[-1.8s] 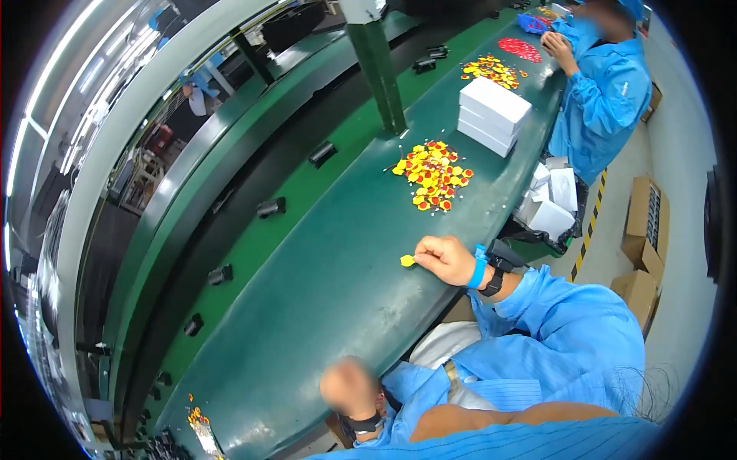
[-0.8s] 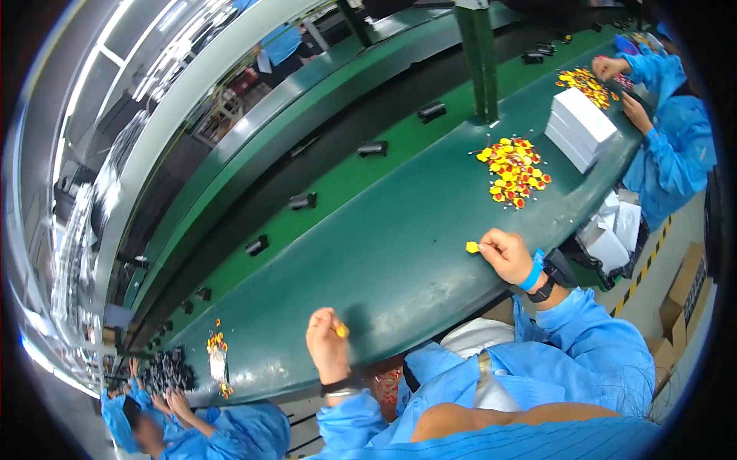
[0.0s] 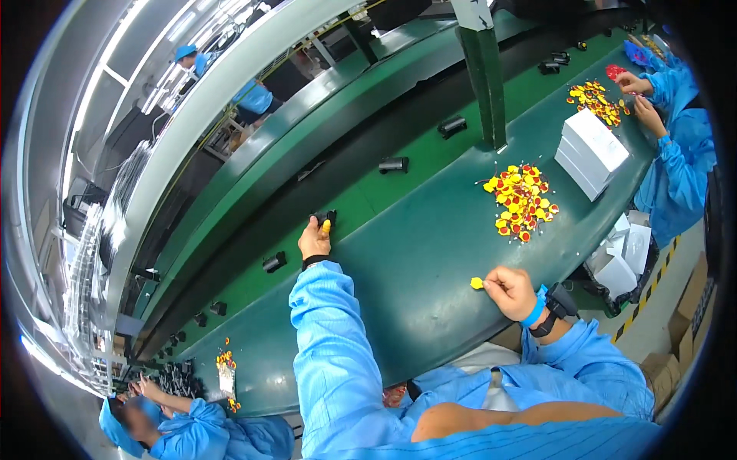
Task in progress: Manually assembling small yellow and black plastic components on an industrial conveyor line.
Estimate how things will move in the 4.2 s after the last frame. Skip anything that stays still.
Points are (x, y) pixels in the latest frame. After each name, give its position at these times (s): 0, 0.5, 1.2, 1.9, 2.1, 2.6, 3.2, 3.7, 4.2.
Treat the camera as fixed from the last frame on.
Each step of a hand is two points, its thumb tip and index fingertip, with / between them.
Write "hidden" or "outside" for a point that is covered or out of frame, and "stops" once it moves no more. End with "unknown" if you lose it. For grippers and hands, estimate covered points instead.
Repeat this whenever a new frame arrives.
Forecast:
black plastic housing: (326, 219) (366, 235) (442, 348) (430, 346) (427, 345) (434, 347) (431, 338) (377, 211) (452, 193)
yellow hexagonal piece: (477, 283) (483, 283) (451, 339) (440, 340) (438, 342) (442, 349) (438, 347) (391, 217) (464, 200)
small yellow hand tool: (326, 227) (366, 247) (397, 294) (427, 341) (426, 342) (426, 348) (424, 343) (387, 261) (358, 200)
left hand: (311, 216)/(316, 217) (354, 230)/(357, 234) (438, 333)/(434, 330) (444, 336)/(437, 335) (443, 337)/(434, 336) (445, 344)/(436, 342) (441, 340)/(433, 338) (369, 209)/(364, 206) (364, 203)/(357, 188)
right hand: (488, 283)/(491, 287) (491, 281)/(494, 284) (462, 323)/(463, 328) (456, 325)/(461, 331) (453, 328)/(461, 333) (451, 334)/(451, 322) (444, 336)/(445, 329) (524, 242)/(528, 221) (530, 236)/(531, 231)

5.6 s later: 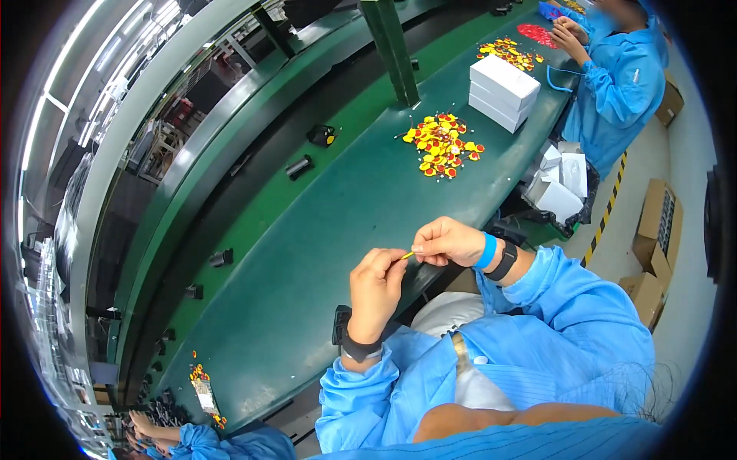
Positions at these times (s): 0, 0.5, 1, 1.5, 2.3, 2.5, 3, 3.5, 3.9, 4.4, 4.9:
black plastic housing: (193, 292) (193, 292) (193, 292) (193, 292) (193, 292) (193, 292) (193, 292) (230, 247) (239, 216) (351, 256) (379, 282)
yellow hexagonal piece: (408, 255) (406, 252) (411, 265) (425, 205) (405, 226) (407, 220) (410, 220) (420, 212) (420, 216) (413, 225) (389, 286)
small yellow hand tool: hidden (407, 281) hidden hidden hidden hidden (254, 315) (227, 267) (240, 246) (361, 290) hidden
left hand: (404, 260)/(403, 254) (401, 261)/(402, 259) (380, 274)/(379, 273) (356, 381)/(354, 381) (367, 384)/(365, 381) (339, 386)/(340, 390) (244, 304)/(248, 305) (216, 250)/(220, 253) (222, 229)/(231, 234) (358, 272)/(362, 279) (392, 293)/(392, 292)
right hand: (415, 248)/(419, 257) (418, 253)/(420, 260) (416, 260)/(418, 269) (432, 209)/(434, 221) (418, 220)/(421, 233) (419, 216)/(422, 227) (429, 226)/(432, 232) (422, 245)/(426, 245) (420, 245)/(424, 246) (427, 227)/(429, 232) (404, 279)/(409, 285)

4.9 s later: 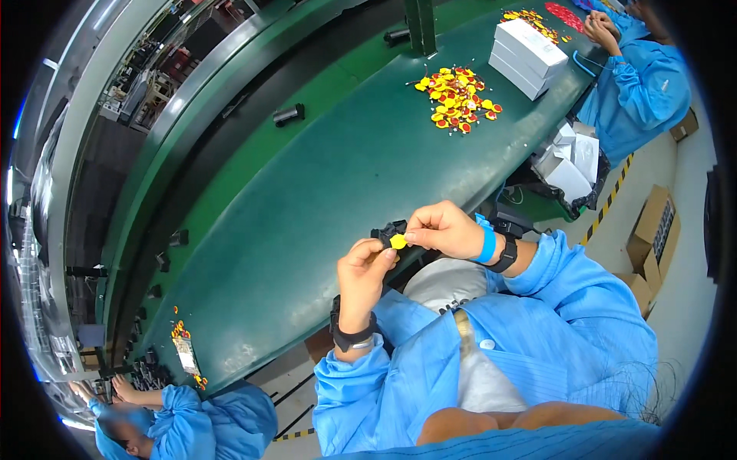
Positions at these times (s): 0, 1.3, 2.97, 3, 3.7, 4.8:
black plastic housing: (389, 235) (386, 232) (331, 78) stops
yellow hexagonal piece: (398, 242) (401, 250) (348, 71) stops
yellow hexagonal piece: hidden hidden (483, 90) (479, 94) (415, 209) (440, 163)
left hand: (391, 251)/(391, 250) (402, 253)/(395, 254) (351, 173)/(353, 166) (367, 175)/(369, 170) (410, 212)/(409, 204) (343, 340)/(345, 338)
right hand: (407, 236)/(411, 243) (404, 250)/(411, 240) (486, 88)/(485, 92) (484, 90)/(482, 93) (427, 201)/(424, 209) (451, 165)/(452, 172)

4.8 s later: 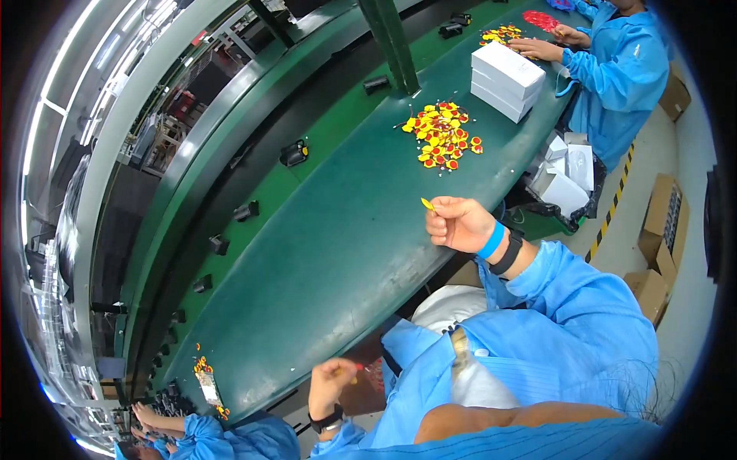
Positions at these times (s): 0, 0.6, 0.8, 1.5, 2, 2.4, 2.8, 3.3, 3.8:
black plastic housing: (245, 212) (245, 212) (245, 212) (245, 212) (245, 212) (299, 124) (299, 143) (324, 94) (367, 244)
yellow hexagonal piece: (427, 205) (418, 210) (403, 219) (413, 225) (415, 225) (417, 222) (414, 229) (415, 226) (397, 246)
small yellow hand tool: hidden hidden hidden hidden (272, 218) (275, 195) (284, 181) (333, 196) hidden
left hand: (355, 371)/(356, 369) (375, 375)/(371, 370) (357, 376)/(352, 380) (270, 356)/(274, 365) (258, 202)/(266, 206) (265, 181)/(270, 183) (275, 170)/(282, 175) (320, 183)/(323, 185) (382, 262)/(377, 261)
right hand: (438, 205)/(439, 212) (433, 207)/(433, 215) (415, 216)/(417, 223) (425, 225)/(427, 226) (425, 234)/(427, 233) (424, 238)/(429, 237) (420, 240)/(426, 238) (428, 232)/(432, 232) (410, 240)/(411, 244)

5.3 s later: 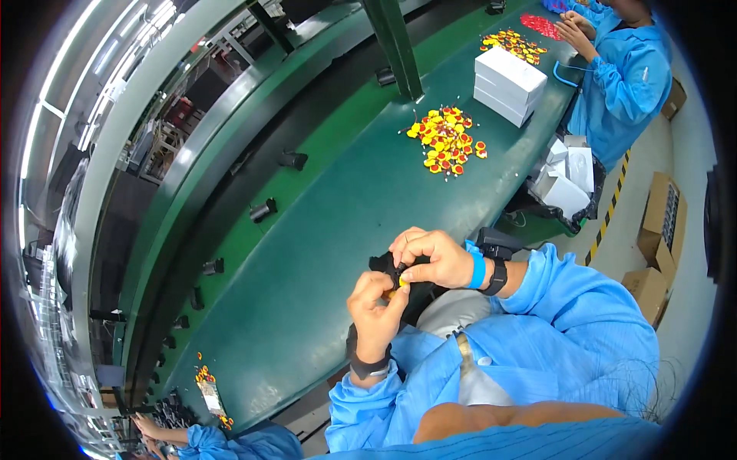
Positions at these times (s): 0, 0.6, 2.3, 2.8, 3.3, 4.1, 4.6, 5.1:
black plastic housing: (388, 267) (317, 136) (421, 52) stops
yellow hexagonal piece: (404, 282) (330, 136) (371, 107) stops
yellow hexagonal piece: hidden (478, 148) (411, 238) (403, 253) (404, 253) (422, 235) (426, 237) (413, 233)
small yellow hand tool: (389, 294) hidden hidden (408, 280) (408, 280) hidden hidden hidden
left hand: (406, 287)/(396, 287) (321, 153)/(320, 145) (406, 242)/(407, 243) (402, 265)/(404, 261) (399, 261)/(401, 257) (358, 375)/(361, 373) (379, 375)/(362, 376) (327, 391)/(330, 386)
right hand: (404, 279)/(411, 271) (485, 163)/(485, 148) (418, 243)/(416, 237) (409, 256)/(410, 259) (413, 253)/(416, 258) (430, 231)/(433, 239) (430, 234)/(435, 243) (417, 232)/(421, 237)

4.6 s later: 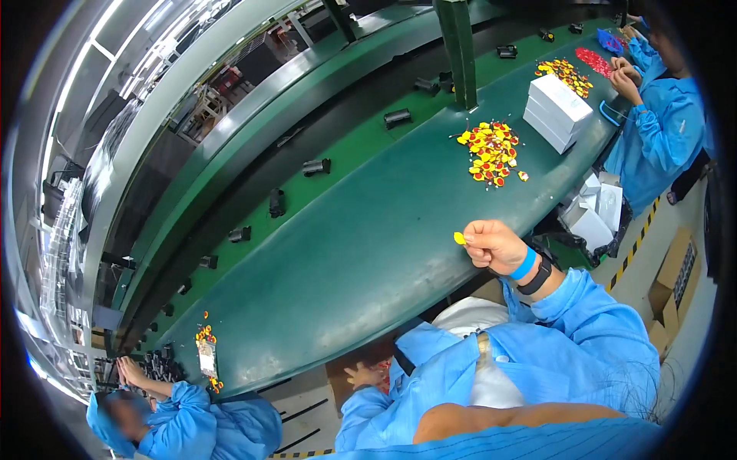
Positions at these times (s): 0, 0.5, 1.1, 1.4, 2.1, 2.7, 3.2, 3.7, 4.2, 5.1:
black plastic housing: (316, 168) (316, 168) (339, 142) (343, 142) (423, 240) (428, 253) (441, 249) (432, 239) (376, 121) (388, 112)
yellow hexagonal piece: (459, 238) (446, 232) (450, 236) (451, 237) (435, 257) (431, 266) (437, 269) (436, 261) (386, 124) (400, 112)
small yellow hand tool: hidden hidden (338, 167) (335, 161) (418, 277) (410, 283) (417, 284) (416, 274) (415, 252) (412, 213)
left hand: (378, 370)/(361, 368) (329, 373)/(332, 369) (322, 152)/(328, 157) (326, 152)/(329, 157) (411, 266)/(409, 266) (428, 279)/(419, 276) (434, 280)/(424, 279) (433, 271)/(423, 271) (380, 141)/(378, 127) (411, 201)/(411, 196)
right hand: (466, 235)/(468, 244) (452, 232)/(454, 238) (459, 240)/(460, 242) (459, 243)/(460, 245) (443, 253)/(445, 258) (438, 265)/(446, 269) (438, 271)/(441, 261) (435, 266)/(445, 256) (502, 170)/(499, 153) (448, 141)/(451, 148)

